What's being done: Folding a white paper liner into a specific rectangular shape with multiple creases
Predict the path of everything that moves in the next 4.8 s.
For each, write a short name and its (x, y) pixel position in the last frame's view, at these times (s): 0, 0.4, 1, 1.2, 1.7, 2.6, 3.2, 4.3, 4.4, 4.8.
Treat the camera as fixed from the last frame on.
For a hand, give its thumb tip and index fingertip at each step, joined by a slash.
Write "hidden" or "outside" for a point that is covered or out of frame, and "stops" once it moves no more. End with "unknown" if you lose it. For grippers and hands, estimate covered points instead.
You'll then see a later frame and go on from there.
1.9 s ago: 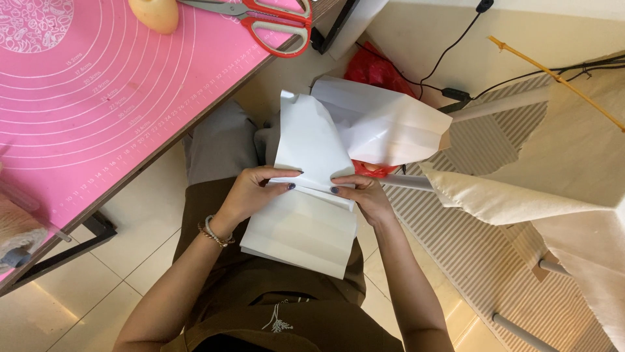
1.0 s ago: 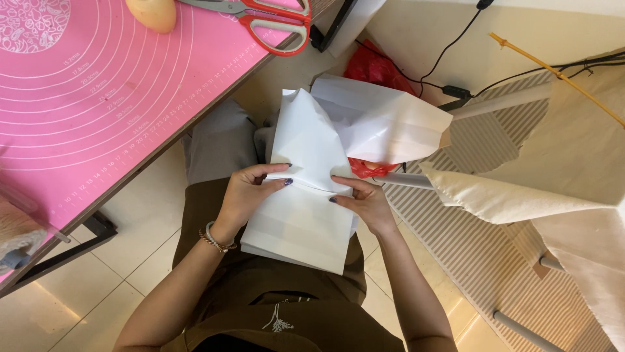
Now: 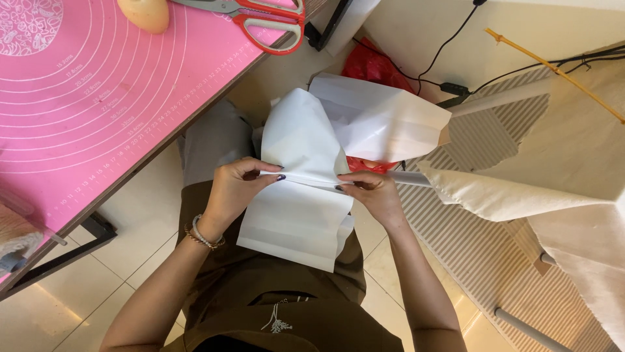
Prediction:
left hand: (277, 180)/(277, 168) (280, 184)/(281, 172) (279, 176)/(282, 166) (280, 173)/(282, 163) (278, 165)/(277, 156) (303, 178)/(296, 138) (305, 171)/(299, 147) (299, 169)/(283, 140) (299, 174)/(293, 145) (292, 170)/(291, 161)
right hand: (343, 191)/(342, 178) (341, 197)/(343, 171) (342, 185)/(344, 175) (341, 181)/(342, 172) (338, 178)/(341, 169) (299, 182)/(296, 156) (311, 176)/(305, 158) (307, 172)/(305, 166) stops

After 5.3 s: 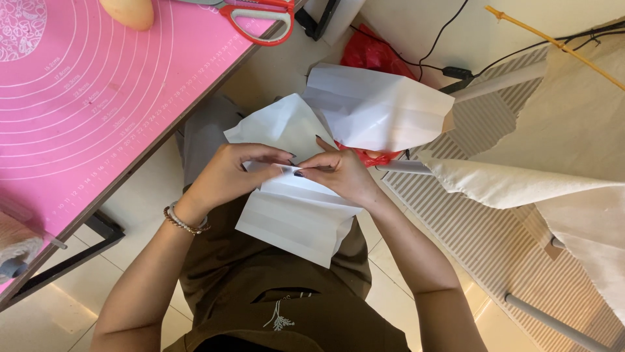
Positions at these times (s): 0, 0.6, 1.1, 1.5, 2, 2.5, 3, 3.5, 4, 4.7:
left hand: (282, 172)/(290, 156) (280, 163)/(282, 159) (273, 181)/(262, 172) (270, 180)/(267, 179) (280, 174)/(279, 169) (280, 172)/(277, 168) (275, 175)/(272, 168) (272, 176)/(271, 170) (277, 178)/(274, 172) (278, 180)/(276, 173)
right hand: (304, 174)/(300, 166) (305, 174)/(302, 167) (305, 173)/(301, 166) (304, 174)/(301, 168) (305, 178)/(302, 170) (317, 181)/(313, 156) (354, 180)/(356, 159) (345, 192)/(344, 181) (353, 188)/(356, 178) (313, 187)/(309, 183)

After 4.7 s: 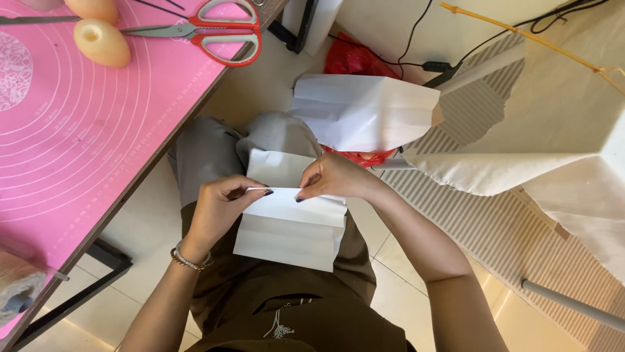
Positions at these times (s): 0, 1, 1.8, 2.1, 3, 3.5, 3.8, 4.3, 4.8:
white creased paper liner: (290, 203) (288, 204) (292, 214) (296, 215) (295, 199) (300, 199) (300, 202) (292, 202) (289, 201)
left hand: (267, 194)/(265, 188) (264, 197)/(263, 193) (260, 221)/(260, 217) (260, 227)/(259, 223) (260, 199)/(257, 194) (248, 197)/(246, 191) (297, 212)/(298, 199) (300, 209)/(296, 208) (260, 216)/(255, 196)
right hand: (304, 197)/(300, 193) (330, 202)/(327, 197) (333, 222)/(333, 216) (336, 226)/(336, 218) (332, 208)/(334, 194) (337, 202)/(337, 196) (336, 205)/(336, 198) (322, 209)/(321, 201) (326, 201)/(325, 195)

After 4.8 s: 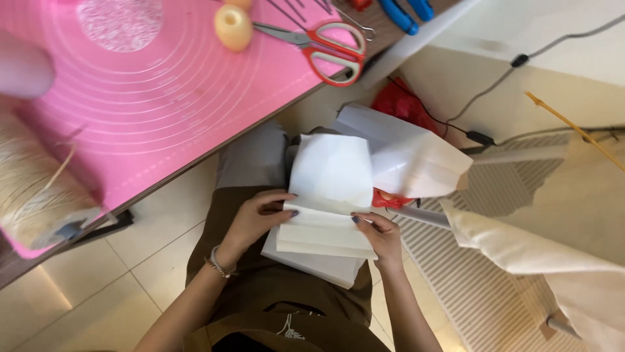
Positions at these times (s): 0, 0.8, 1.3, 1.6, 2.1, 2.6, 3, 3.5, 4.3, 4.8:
left hand: (295, 215)/(294, 195) (297, 199)/(297, 195) (301, 196)/(302, 191) (306, 199)/(307, 191) (301, 192)/(299, 187) (303, 190)/(298, 184) (305, 189)/(292, 171) (302, 184)/(288, 170) (301, 190)/(286, 180) (311, 202)/(317, 194)
right hand: (356, 222)/(356, 215) (357, 210)/(359, 209) (355, 210)/(357, 209) (354, 210)/(357, 209) (351, 211)/(355, 210) (351, 209)/(357, 209) (354, 208)/(359, 208) (352, 205)/(359, 206) (356, 208)/(378, 204) (354, 212)/(354, 206)

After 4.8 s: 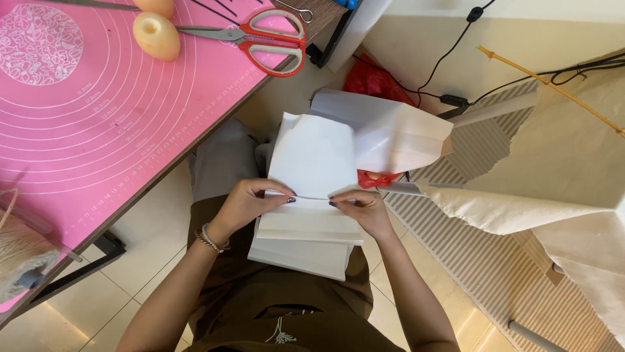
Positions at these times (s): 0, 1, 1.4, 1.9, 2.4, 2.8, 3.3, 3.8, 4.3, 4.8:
left hand: (287, 204)/(292, 194) (287, 203)/(294, 184) (284, 200)/(290, 183) (287, 206)/(291, 186) (287, 202)/(285, 183) (283, 196)/(283, 185) (283, 194)/(281, 183) (285, 190)/(282, 178) stops
right hand: (334, 205)/(333, 198) (335, 208)/(335, 191) stops

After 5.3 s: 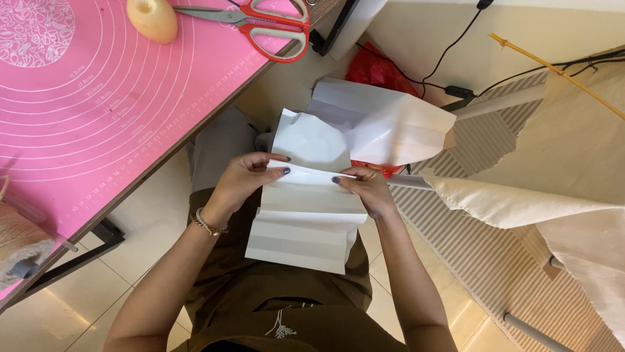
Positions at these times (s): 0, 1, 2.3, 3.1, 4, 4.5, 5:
white creased paper liner: (309, 186) (310, 184) (307, 193) (306, 194) stops
left hand: (287, 176)/(284, 160) (280, 167)/(279, 159) (286, 181)/(292, 176) (295, 183)/(297, 176) (293, 187)/(293, 178) (293, 187)/(293, 180) (285, 189)/(283, 185)
right hand: (339, 182)/(341, 176) (339, 177)/(342, 172) (322, 186)/(324, 178) (310, 182)/(311, 178) (309, 181)/(311, 180) (301, 186)/(303, 183) (327, 184)/(326, 182)

